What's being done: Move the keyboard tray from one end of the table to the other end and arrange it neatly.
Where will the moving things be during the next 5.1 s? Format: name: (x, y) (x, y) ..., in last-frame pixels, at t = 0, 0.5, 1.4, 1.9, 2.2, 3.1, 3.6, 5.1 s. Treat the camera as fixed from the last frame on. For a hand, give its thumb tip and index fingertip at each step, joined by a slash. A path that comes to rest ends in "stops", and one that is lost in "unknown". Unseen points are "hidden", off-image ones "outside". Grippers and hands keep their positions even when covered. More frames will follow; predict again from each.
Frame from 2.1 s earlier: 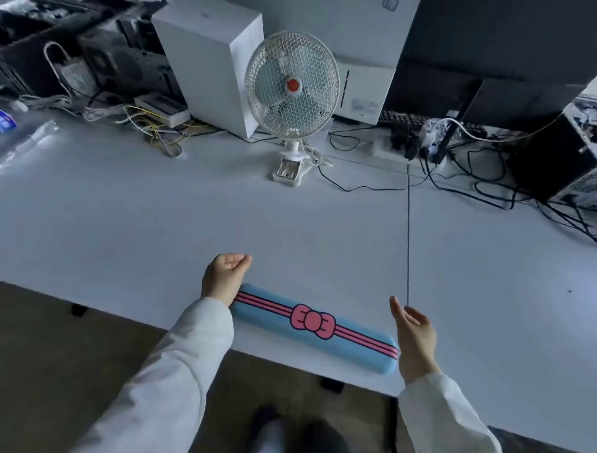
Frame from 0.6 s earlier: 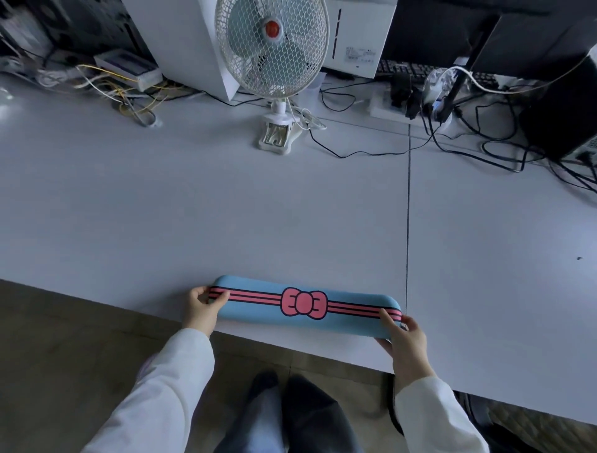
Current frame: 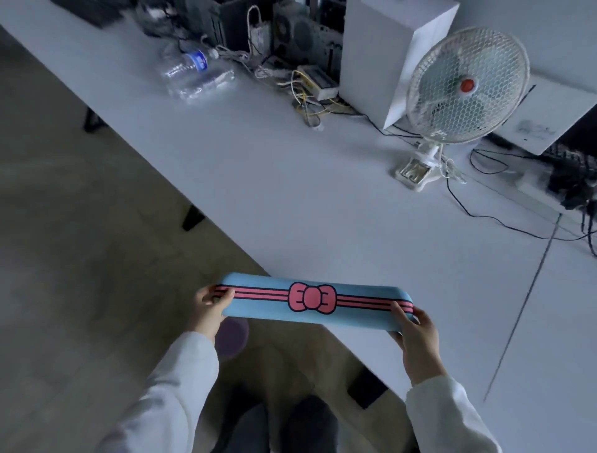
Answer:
blue keyboard wrist rest with pink bow: (312, 300) (125, 314) outside outside outside outside outside outside
left hand: (232, 289)/(220, 285) (27, 334)/(23, 332) outside outside outside outside outside outside
right hand: (392, 302)/(396, 302) (215, 285)/(229, 283) (28, 205)/(43, 205) outside/(12, 141) outside outside outside/(8, 24) (48, 6)/(61, 18)

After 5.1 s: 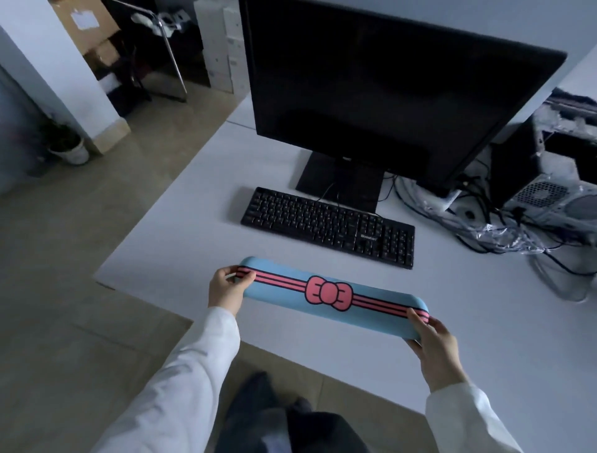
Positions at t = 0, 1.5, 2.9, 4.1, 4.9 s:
blue keyboard wrist rest with pink bow: (329, 295) (311, 305) (323, 284) stops
left hand: (253, 273)/(245, 268) (261, 245)/(252, 243) (262, 260)/(252, 258) (308, 258)/(305, 258) (311, 262)/(304, 265)
right hand: (409, 308)/(411, 310) (390, 349)/(401, 371) (390, 301)/(399, 301) (343, 274)/(345, 274) (345, 269)/(345, 275)

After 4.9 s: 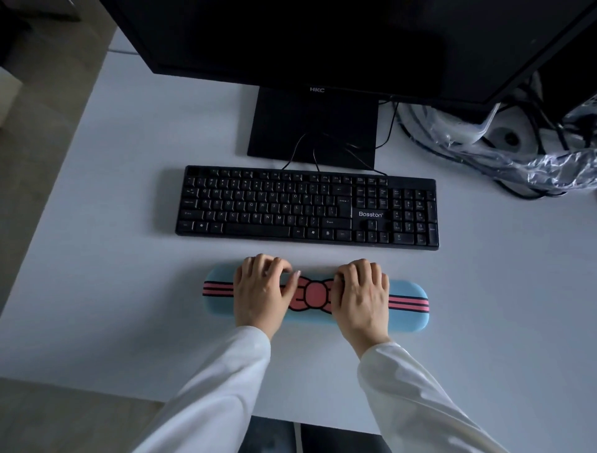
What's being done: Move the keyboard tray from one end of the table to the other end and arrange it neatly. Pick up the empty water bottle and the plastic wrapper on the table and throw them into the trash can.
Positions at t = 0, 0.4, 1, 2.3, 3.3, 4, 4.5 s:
left hand: (293, 274)/(284, 278) (272, 273)/(260, 276) (216, 272)/(219, 269) outside outside outside outside
right hand: (343, 276)/(345, 280) (369, 278)/(369, 281) (474, 308)/(470, 314) outside outside outside outside

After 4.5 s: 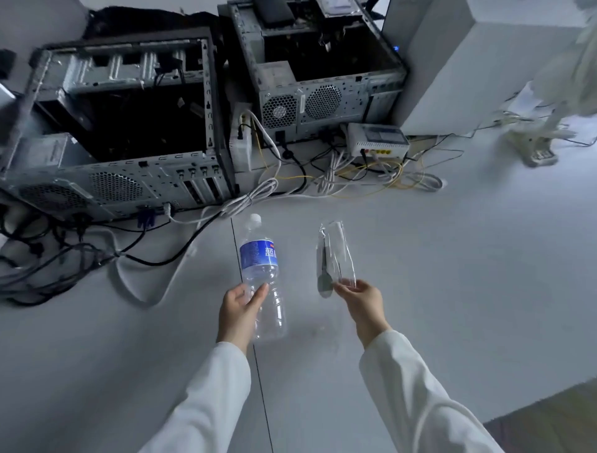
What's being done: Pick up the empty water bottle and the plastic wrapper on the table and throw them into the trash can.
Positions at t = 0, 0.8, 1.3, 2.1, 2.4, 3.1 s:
clear water bottle with blue label: (262, 277) (511, 426) outside outside (501, 443) (488, 430)
clear plastic wrapper: (336, 280) outside outside outside outside (506, 444)
left hand: (266, 285)/(254, 285) (520, 442)/(485, 407) outside outside (514, 447)/(487, 431) (486, 417)/(471, 413)
right hand: (332, 285)/(335, 283) outside outside outside outside (504, 435)/(508, 448)

